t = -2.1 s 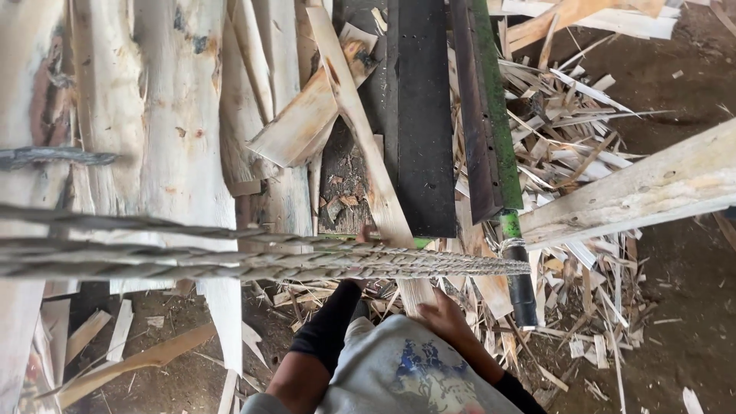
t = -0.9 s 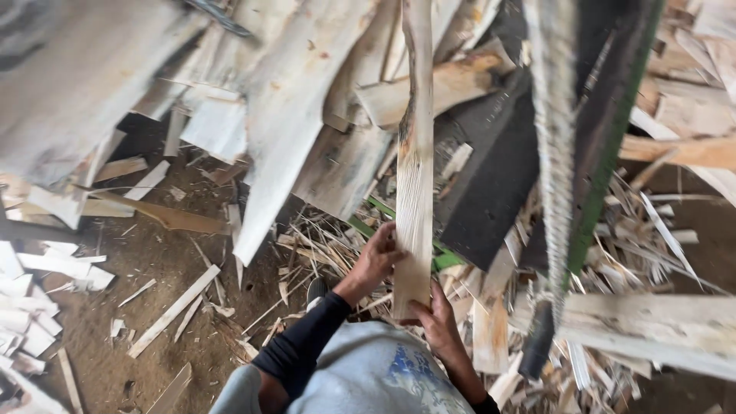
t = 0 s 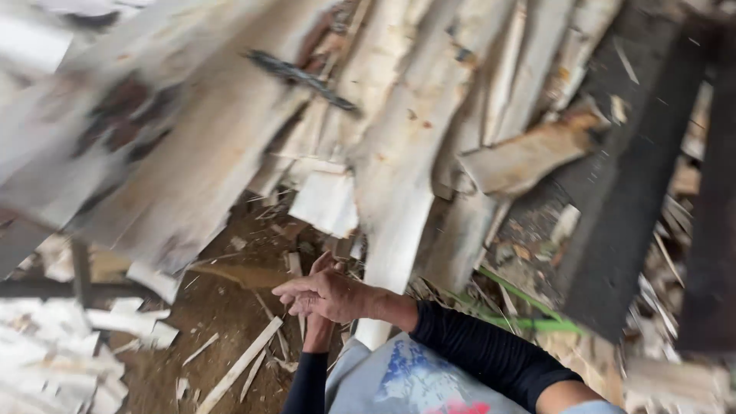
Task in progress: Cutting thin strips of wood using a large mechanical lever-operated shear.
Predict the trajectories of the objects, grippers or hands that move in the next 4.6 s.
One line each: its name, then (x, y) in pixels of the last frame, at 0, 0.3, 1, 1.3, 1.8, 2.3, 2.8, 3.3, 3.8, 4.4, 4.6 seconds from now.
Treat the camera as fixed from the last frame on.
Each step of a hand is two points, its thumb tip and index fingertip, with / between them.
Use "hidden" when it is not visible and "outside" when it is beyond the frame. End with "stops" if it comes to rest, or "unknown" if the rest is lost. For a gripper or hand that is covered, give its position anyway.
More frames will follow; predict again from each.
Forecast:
green shear lever with blade: (715, 230) (715, 230) (715, 230) (715, 230) (715, 230) (715, 230) (721, 291) (696, 284) (683, 279) (654, 280) (662, 283)
long wide veneer sheet with tapered end: (408, 144) (408, 144) (390, 147) (373, 151) (398, 167) stops
short veneer piece with dark end: (531, 155) (531, 155) (531, 155) (522, 163) (537, 194) (597, 265) (587, 291) (610, 273) (614, 260) (611, 253) (607, 252)
plain pale veneer piece: (518, 188) (518, 188) (518, 188) (518, 188) (507, 190) (580, 175) stops
left hand: (329, 273)/(326, 253) (392, 291)/(370, 254) (344, 257)/(340, 270) (315, 262)/(313, 273) (390, 257)/(385, 242) (516, 298)/(514, 298) (521, 314)/(516, 309) (554, 304)/(545, 272) (565, 294)/(562, 260) (567, 292)/(568, 258) (562, 288)/(565, 256)
right hand: (299, 303)/(279, 287) (420, 264)/(425, 255) (416, 256)/(425, 245) (464, 210)/(464, 214) (490, 254)/(483, 257) (528, 356)/(538, 349) outside outside outside outside/(633, 409) outside/(650, 409)

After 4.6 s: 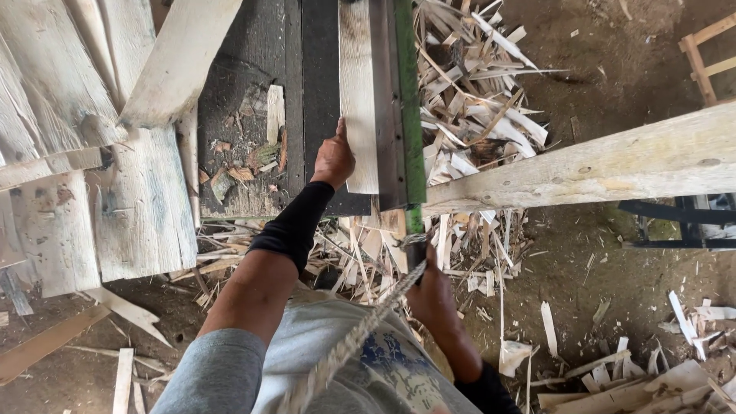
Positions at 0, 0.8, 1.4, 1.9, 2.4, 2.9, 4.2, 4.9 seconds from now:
green shear lever with blade: (403, 115) (397, 106) (399, 104) (407, 106) (416, 104) (424, 104) (491, 91) (491, 91)
short veneer piece with dark end: (359, 98) (361, 96) (337, 86) (278, 73) (290, 150) (293, 117) (176, 121) (176, 121)
left hand: (348, 153)/(336, 116) (355, 155)/(347, 135) (341, 164)/(339, 147) (302, 156)/(285, 137) (229, 158)/(241, 150) (206, 99)/(233, 98) (208, 231)/(202, 223) (259, 218)/(252, 206)
right hand: (409, 272)/(423, 243) (400, 277)/(413, 244) (397, 272)/(416, 243) (410, 274)/(422, 245) (423, 275)/(434, 237) (427, 273)/(430, 256) (349, 200)/(352, 188) (404, 217)/(402, 218)

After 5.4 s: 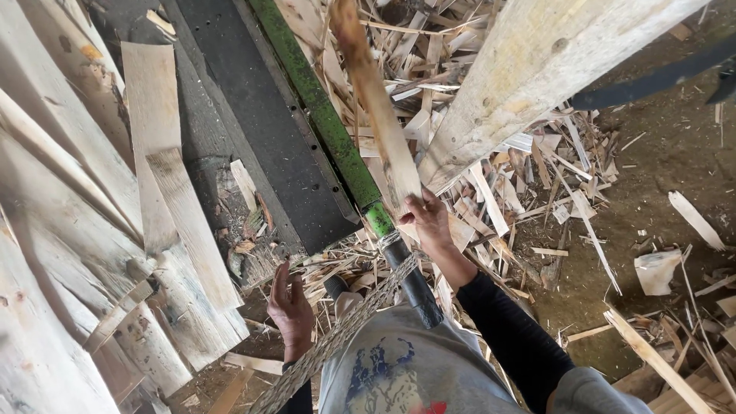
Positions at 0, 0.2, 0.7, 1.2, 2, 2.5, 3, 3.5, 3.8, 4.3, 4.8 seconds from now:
brown-stained wood offcut: (377, 103) (379, 97) (394, 96) (203, 72) (169, 71) stops
left hand: (296, 277)/(287, 263) (298, 282)/(288, 270) (302, 272)/(293, 260) (307, 210)/(284, 202) (305, 204)/(282, 196) stops
right hand: (407, 198)/(407, 190) (410, 196)/(409, 193) (413, 181)/(409, 181) (302, 93)/(298, 53) (380, 212)/(401, 195) (376, 213)/(394, 200) (394, 204)/(399, 197) (385, 210)/(389, 188) (350, 128)/(354, 124) (342, 96)/(341, 99) (366, 145)/(366, 136)

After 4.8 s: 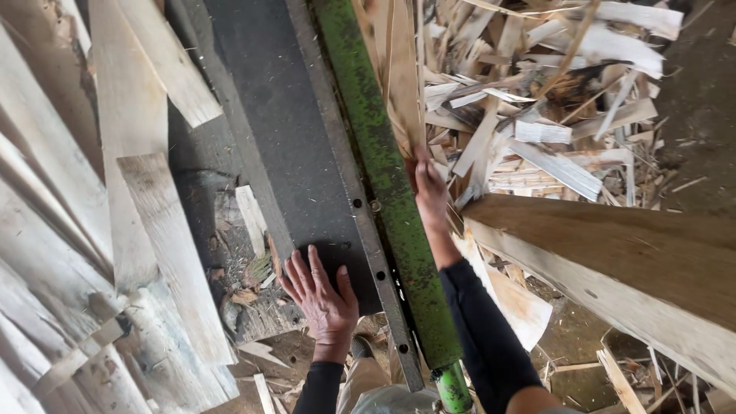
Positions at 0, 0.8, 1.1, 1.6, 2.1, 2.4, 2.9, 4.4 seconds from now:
veneer piece with reddish knot: (397, 69) (428, 59) outside hidden outside outside outside outside
wide jagged orange-stained veneer piece: hidden hidden (457, 204) hidden (328, 412) (331, 354) (376, 331) (413, 317)
left hand: (341, 267)/(310, 247) (338, 268)/(307, 248) (336, 272)/(307, 251) (313, 305)/(278, 254) (137, 314)/(152, 229) (24, 361)/(69, 306) (18, 376)/(57, 301) (357, 324)/(406, 282)
right hand: (418, 167)/(420, 153) (429, 138)/(422, 147) (485, 175)/(480, 164) unknown

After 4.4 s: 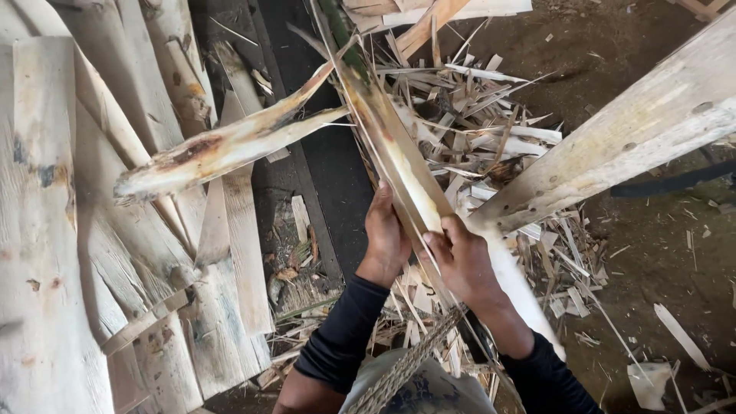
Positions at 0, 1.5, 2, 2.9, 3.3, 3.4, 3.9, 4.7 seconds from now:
wide jagged orange-stained veneer piece: (408, 184) (268, 273) (238, 313) (263, 279) (256, 286) (259, 289) (218, 312) (217, 305)
long thin wood sliver: (362, 138) (379, 135) (369, 38) (382, 251) (489, 96) (488, 102) (485, 135) hidden
pointed veneer piece with small knot: hidden (343, 178) (343, 178) (343, 178) (343, 178) (343, 178) (322, 161) (321, 166)
left hand: (381, 181)/(403, 170) (251, 299)/(258, 299) (224, 334)/(229, 331) (243, 294)/(245, 286) (229, 300)/(233, 293) (230, 297)/(235, 291) (182, 326)/(188, 316) (192, 317)/(198, 308)
right hand: (431, 228)/(438, 231) (413, 174)/(429, 168) (393, 40)/(392, 29) (363, 224)/(391, 219) (385, 131)/(393, 128) (360, 175)/(362, 147) (386, 147)/(385, 148) (409, 149)/(403, 145)

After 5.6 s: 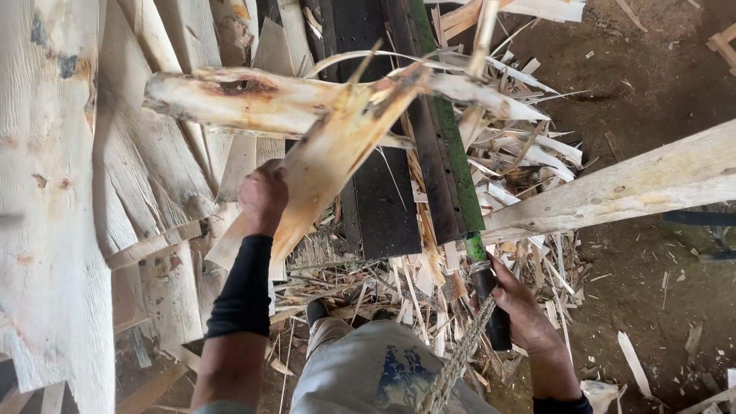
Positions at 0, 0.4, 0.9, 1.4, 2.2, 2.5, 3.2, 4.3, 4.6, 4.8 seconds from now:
green shear lever with blade: (435, 132) (431, 130) (431, 127) (438, 131) (431, 147) (434, 156) (451, 145) stops
wide jagged orange-stained veneer piece: (313, 173) (234, 242) (165, 312) (184, 334) stops
pointed veneer piece with small knot: (477, 94) (414, 93) (369, 149) (379, 147) (362, 176) (381, 200) (409, 180) (436, 199) (393, 214) (389, 233)
veneer piece with notched end: (483, 46) (415, 52) (353, 57) (339, 92) (377, 131) (380, 160) (377, 166) (392, 203) (457, 254) (481, 265)
left hand: (275, 169)/(278, 165) (191, 244)/(185, 239) (119, 317)/(115, 309) (336, 184)/(317, 167) (252, 231)/(265, 226) (269, 193)/(274, 196) (331, 167)/(338, 166) (388, 234)/(372, 199) (369, 254)/(378, 251) (343, 284)/(345, 284)
right hand: (497, 291)/(479, 254) (477, 306)/(478, 265) (486, 297)/(473, 271) (496, 295)/(486, 269) (485, 272)/(452, 260) (485, 265)/(465, 259) (495, 277)/(468, 247) (441, 230)/(440, 234) (459, 271)/(457, 272) (476, 284)/(473, 280)

